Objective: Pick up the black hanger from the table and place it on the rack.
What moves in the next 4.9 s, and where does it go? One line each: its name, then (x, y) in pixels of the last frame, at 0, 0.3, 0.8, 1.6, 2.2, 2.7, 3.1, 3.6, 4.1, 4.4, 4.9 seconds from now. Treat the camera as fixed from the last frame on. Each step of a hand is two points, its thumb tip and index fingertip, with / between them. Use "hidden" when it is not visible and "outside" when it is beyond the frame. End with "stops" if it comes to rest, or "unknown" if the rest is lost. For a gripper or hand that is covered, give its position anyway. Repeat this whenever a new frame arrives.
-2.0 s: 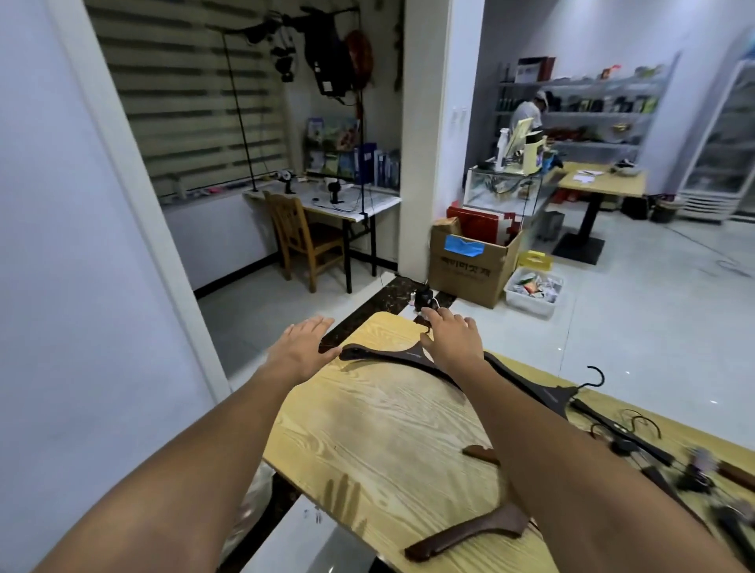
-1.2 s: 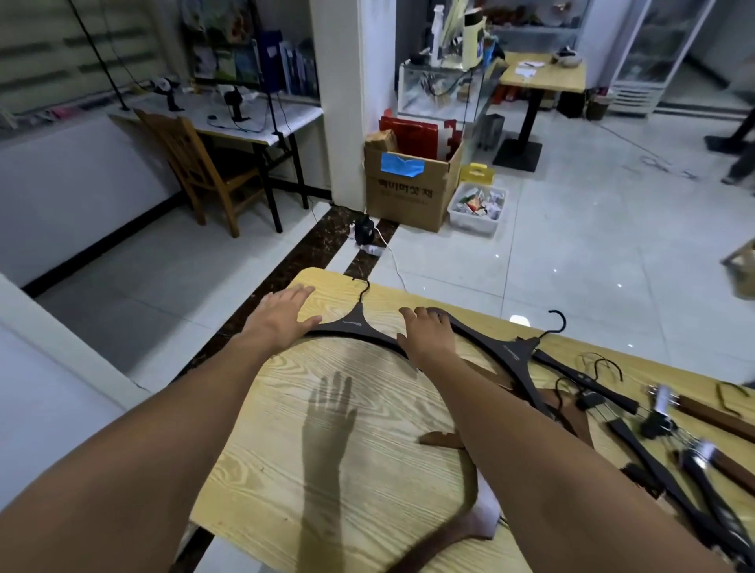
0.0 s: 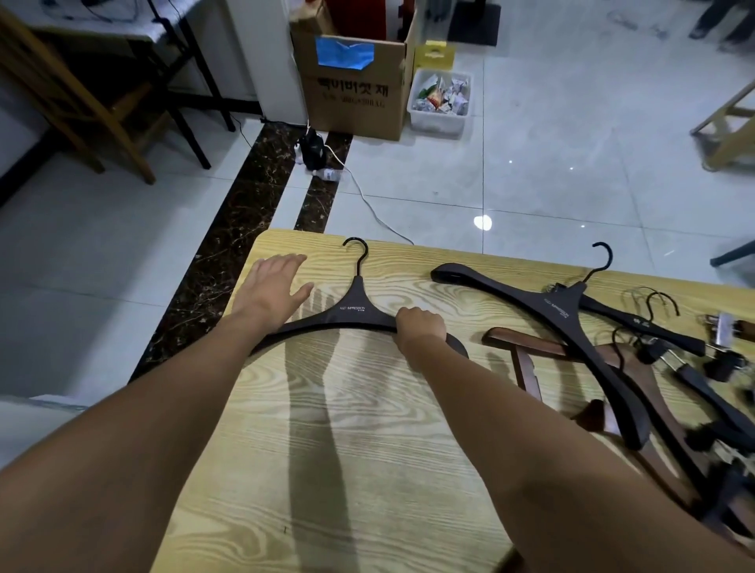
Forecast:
black plastic hanger: (355, 311) (373, 316) (553, 278) (750, 294) (643, 247) (627, 269) (650, 257) (738, 181) (714, 137) (452, 184) hidden
black plastic hanger: (558, 307) (558, 307) (558, 307) (558, 307) (547, 309) (544, 314) (546, 311) (549, 271) (427, 342) outside hidden
left hand: (310, 279)/(302, 250) (315, 259)/(306, 229) (451, 239)/(444, 200) (590, 321)/(590, 290) (518, 309)/(519, 279) (506, 307)/(503, 295) (508, 308)/(507, 294) (497, 281)/(492, 269) (330, 388)/(327, 352) outside unknown
right hand: (405, 330)/(406, 321) (430, 330)/(431, 320) (602, 328)/(610, 321) outside (678, 301)/(684, 298) (658, 319)/(670, 318) (685, 315)/(693, 313) outside outside (691, 386)/(692, 318) unknown

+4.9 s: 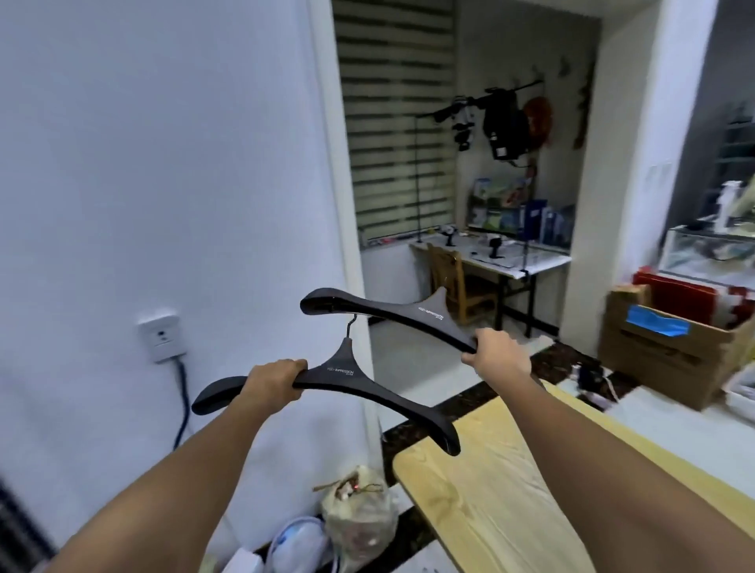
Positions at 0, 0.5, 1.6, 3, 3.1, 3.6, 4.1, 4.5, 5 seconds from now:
black plastic hanger: (428, 315) (291, 334) hidden hidden hidden hidden hidden hidden hidden
black plastic hanger: (341, 372) (207, 427) hidden hidden hidden hidden hidden hidden hidden
left hand: (299, 381)/(299, 376) (151, 469)/(149, 452) unknown
right hand: (463, 353)/(477, 351) (336, 360)/(340, 358) unknown

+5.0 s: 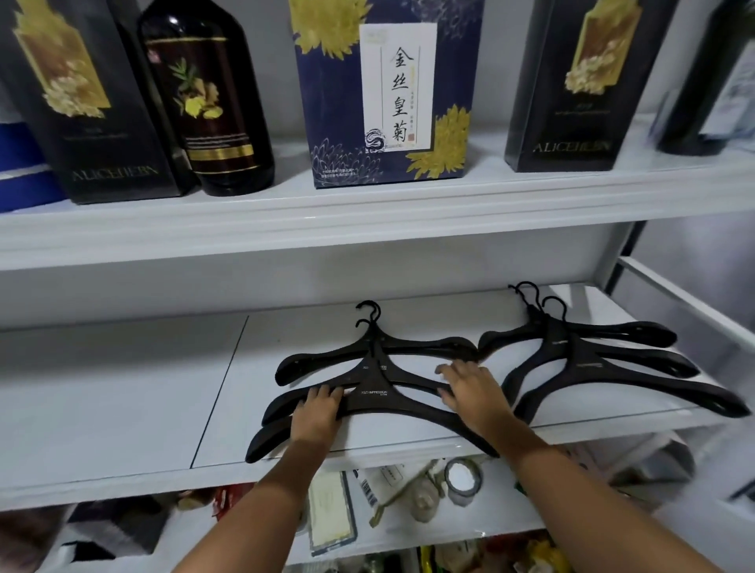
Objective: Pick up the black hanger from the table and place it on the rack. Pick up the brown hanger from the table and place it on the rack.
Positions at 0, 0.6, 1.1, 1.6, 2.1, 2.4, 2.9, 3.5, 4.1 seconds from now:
right hand: (437, 385)/(435, 365) (415, 405)/(419, 366) (412, 391)/(421, 355) (475, 345)/(473, 330) (714, 369)/(718, 337) outside unknown

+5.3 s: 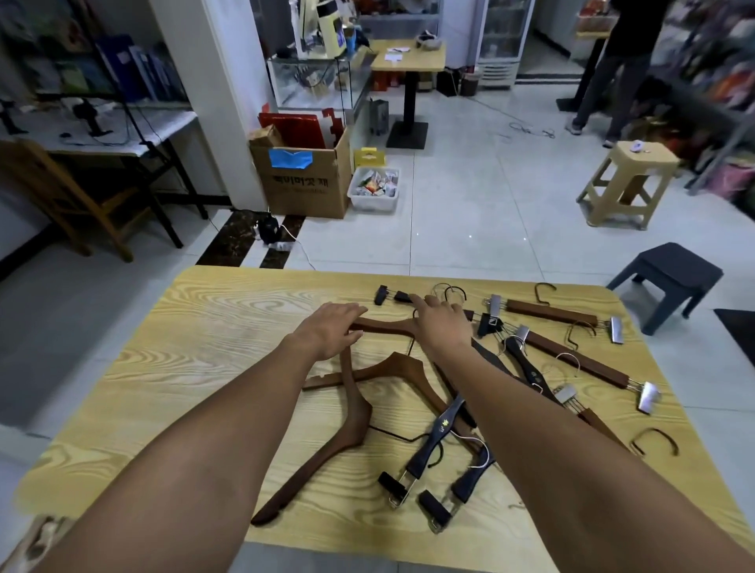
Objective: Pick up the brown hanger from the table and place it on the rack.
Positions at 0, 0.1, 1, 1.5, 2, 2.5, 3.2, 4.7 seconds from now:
dark brown wooden hanger: (355, 423) (355, 423) (355, 423) (348, 424) (331, 404) (303, 386) (301, 328) (287, 314)
brown wooden hanger: (403, 366) (403, 366) (403, 366) (403, 366) (399, 365) (394, 363) (401, 365) (372, 323)
left hand: (361, 330)/(364, 303) (362, 341)/(367, 316) (350, 391)/(368, 374) (343, 392)/(353, 379) (319, 387)/(324, 367) (285, 375)/(287, 359) (280, 336)/(270, 326) (265, 325)/(255, 315)
right hand: (410, 316)/(412, 289) (411, 321)/(408, 296) (408, 371)/(411, 347) (404, 378)/(409, 355) (406, 360)/(412, 346) (392, 356)/(399, 344) (417, 375)/(423, 360) (412, 351)/(412, 342)

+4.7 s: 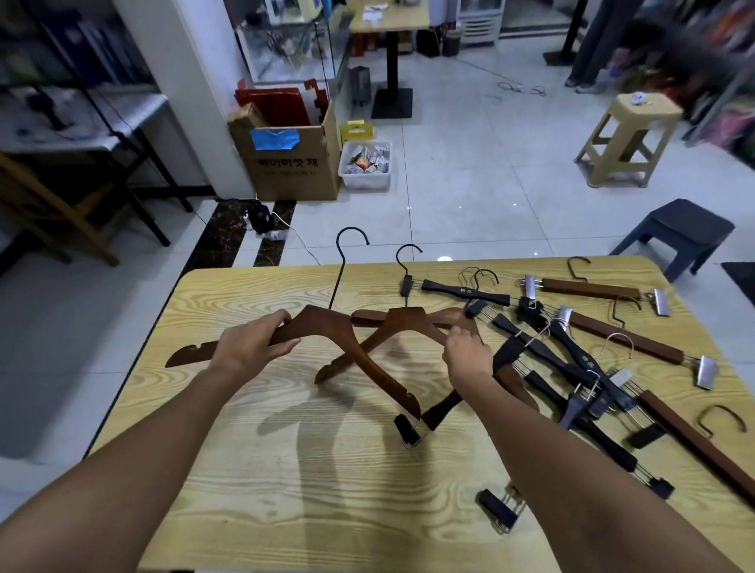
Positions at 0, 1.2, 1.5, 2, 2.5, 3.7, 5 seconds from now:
dark brown wooden hanger: (323, 323) (287, 268) (266, 233) (188, 202) outside hidden hidden
brown wooden hanger: (407, 319) (433, 244) (437, 199) (376, 137) (186, 149) outside hidden
left hand: (299, 337)/(285, 326) (262, 283)/(241, 276) (238, 250)/(222, 229) (150, 223)/(134, 196) outside unknown
right hand: (460, 347)/(456, 337) (473, 265)/(493, 260) (481, 226)/(499, 228) (431, 174)/(441, 174) (254, 174)/(271, 165) outside unknown

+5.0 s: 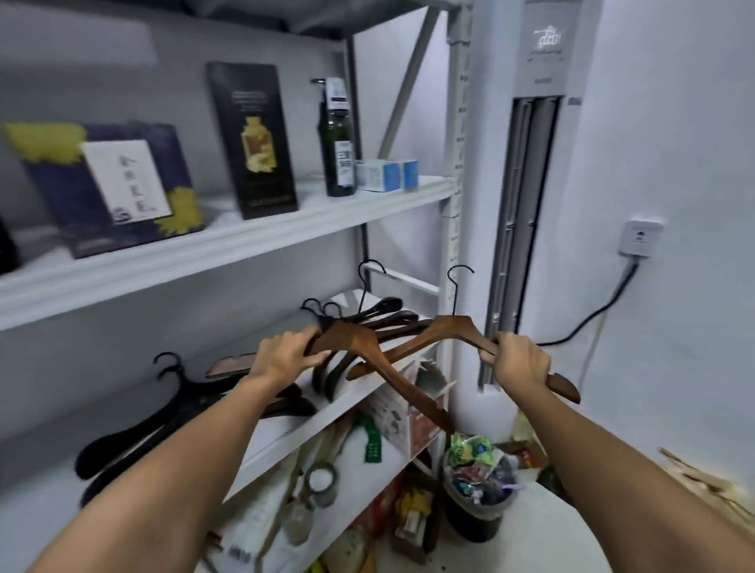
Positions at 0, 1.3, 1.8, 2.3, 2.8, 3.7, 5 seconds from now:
dark brown wooden hanger: (352, 338) outside outside outside outside outside outside
brown wooden hanger: (453, 327) (208, 361) (116, 388) (117, 398) (131, 396) outside outside
left hand: (332, 348)/(318, 331) outside outside outside outside outside outside
right hand: (489, 352)/(495, 356) (243, 377)/(258, 369) (147, 408)/(169, 400) (142, 423)/(166, 414) (150, 419)/(174, 415) (2, 471)/(21, 457) outside

